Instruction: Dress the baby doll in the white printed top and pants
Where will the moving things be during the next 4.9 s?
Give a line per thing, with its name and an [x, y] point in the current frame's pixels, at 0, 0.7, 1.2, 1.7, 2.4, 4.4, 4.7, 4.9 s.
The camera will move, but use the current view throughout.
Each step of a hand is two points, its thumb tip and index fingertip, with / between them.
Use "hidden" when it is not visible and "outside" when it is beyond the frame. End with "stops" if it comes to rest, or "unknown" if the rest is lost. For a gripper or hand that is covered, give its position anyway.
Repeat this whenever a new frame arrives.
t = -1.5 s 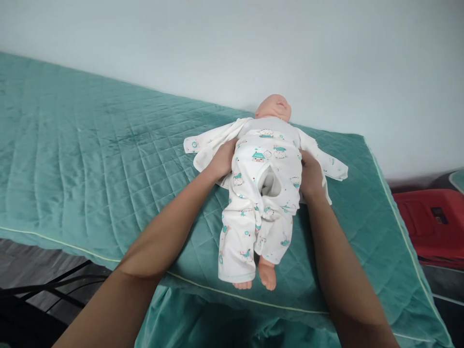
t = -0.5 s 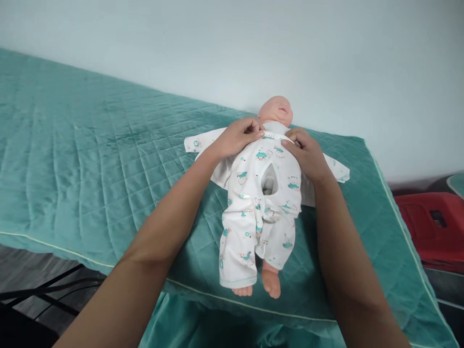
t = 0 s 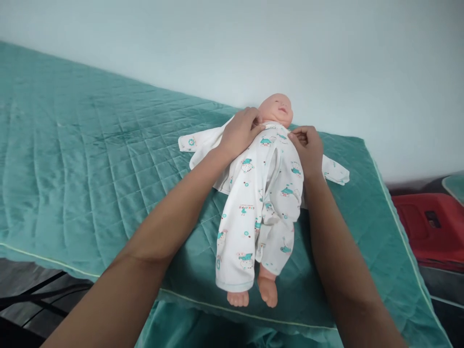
white printed baby top: [221, 155] [221, 155] [221, 155] [221, 155] [221, 155] [236, 158] [239, 162] [269, 161]
white printed baby pants: [261, 201] [271, 222] [272, 224] [278, 265] [267, 233] [272, 243] stops
left hand: [263, 128]/[260, 126] [229, 271]/[238, 267] [259, 266]/[259, 264] [256, 323]/[265, 330] [226, 289]/[232, 292] [213, 172]/[208, 168] [227, 162]/[225, 166] [282, 198]/[274, 198]
right hand: [289, 134]/[292, 134] [282, 272]/[288, 266] [285, 275]/[279, 275] [303, 333]/[298, 338] [253, 288]/[246, 284] [314, 187]/[317, 187] [319, 187]/[325, 187] [338, 183]/[345, 179]

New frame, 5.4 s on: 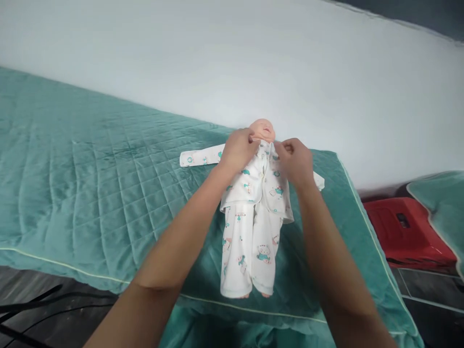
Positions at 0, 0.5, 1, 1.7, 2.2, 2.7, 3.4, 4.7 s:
left hand: [254, 142]/[254, 140] [262, 136]/[263, 139] [260, 142]/[264, 142] [261, 143]/[262, 142] [261, 143]/[258, 142] [262, 146]/[260, 140] [257, 145]/[259, 144] [260, 149]/[262, 152]
right hand: [275, 145]/[279, 151] [272, 143]/[270, 144] [270, 147]/[266, 147] [269, 148]/[267, 148] [262, 147]/[263, 143] [258, 151]/[263, 145] [263, 154]/[268, 147] [262, 159]/[266, 151]

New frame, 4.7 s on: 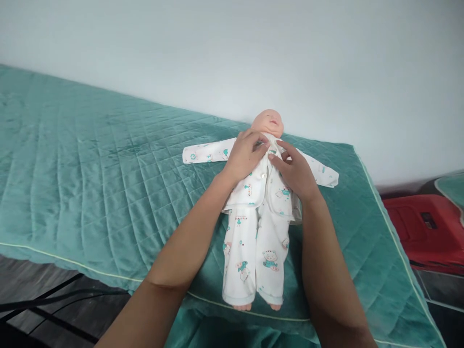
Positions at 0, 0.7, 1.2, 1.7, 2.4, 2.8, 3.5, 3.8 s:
left hand: [268, 144]/[270, 147] [273, 156]/[273, 157] [271, 155]/[270, 154] [274, 156]/[268, 155] [265, 162]/[267, 154] [264, 162]/[265, 153] [269, 174]/[269, 175] [265, 184]/[265, 184]
right hand: [270, 155]/[274, 146] [280, 161]/[279, 164] [273, 157]/[272, 155] [269, 162]/[270, 156] [267, 168]/[268, 153] [267, 169]/[265, 155] [263, 185]/[272, 188] [268, 186]/[271, 189]

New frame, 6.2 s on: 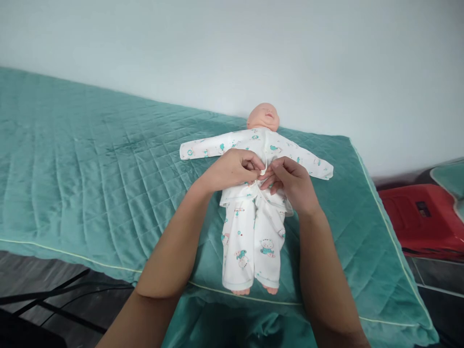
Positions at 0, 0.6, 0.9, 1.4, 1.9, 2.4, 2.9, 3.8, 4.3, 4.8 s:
white printed baby top: [262, 163] [261, 167] [261, 167] [264, 170] [265, 178] [265, 178] [265, 178] [260, 166] stops
left hand: [258, 177]/[263, 175] [255, 184]/[256, 177] [253, 201]/[253, 195] [252, 225]/[250, 224] [260, 282]/[262, 277] [251, 303]/[259, 311] [226, 282]/[234, 285] [187, 159]/[189, 142] [202, 167]/[205, 158] [246, 164]/[246, 160]
right hand: [271, 162]/[269, 172] [274, 166]/[278, 167] [266, 197]/[265, 195] [268, 216]/[261, 216] [271, 286]/[273, 284] [298, 310]/[286, 317] [248, 279]/[248, 274] [325, 179]/[321, 168] [316, 186]/[314, 177] [289, 166]/[285, 167]

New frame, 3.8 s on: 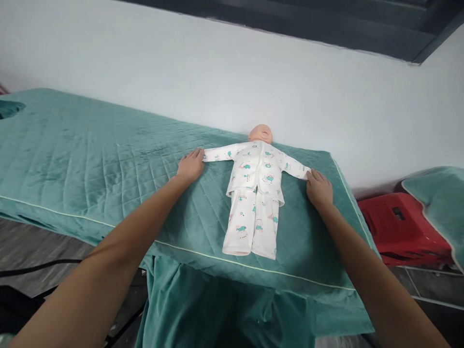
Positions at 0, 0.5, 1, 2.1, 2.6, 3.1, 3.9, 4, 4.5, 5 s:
crumpled bundle of cream baby clothes: hidden hidden hidden hidden hidden hidden [350, 197] [334, 216] [329, 212] [336, 213]
left hand: [201, 162]/[204, 150] [213, 167]/[216, 161] [247, 163]/[247, 161] unknown
right hand: [309, 180]/[305, 173] [300, 184]/[299, 178] [278, 166]/[276, 168] [310, 239]/[306, 233] [308, 239]/[303, 233] [244, 262]/[264, 193] [339, 198]/[360, 169] [330, 208]/[338, 188] [315, 198]/[326, 176] [264, 146]/[263, 140]

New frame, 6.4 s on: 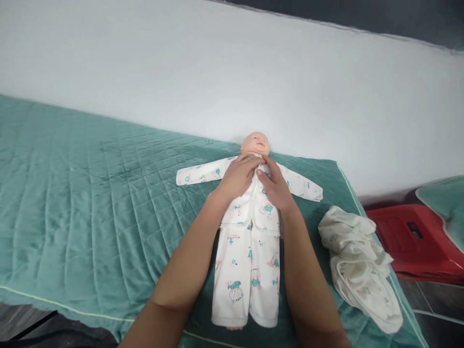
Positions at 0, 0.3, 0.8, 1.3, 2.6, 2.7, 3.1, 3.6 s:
left hand: [255, 167]/[267, 163] [250, 173]/[259, 171] [256, 176]/[260, 173] [257, 179]/[258, 178] [252, 200]/[255, 198] [253, 201]/[254, 199] stops
right hand: [259, 170]/[261, 156] [263, 183]/[262, 173] [261, 192]/[260, 178] [259, 193]/[260, 180] [256, 200]/[256, 199] stops

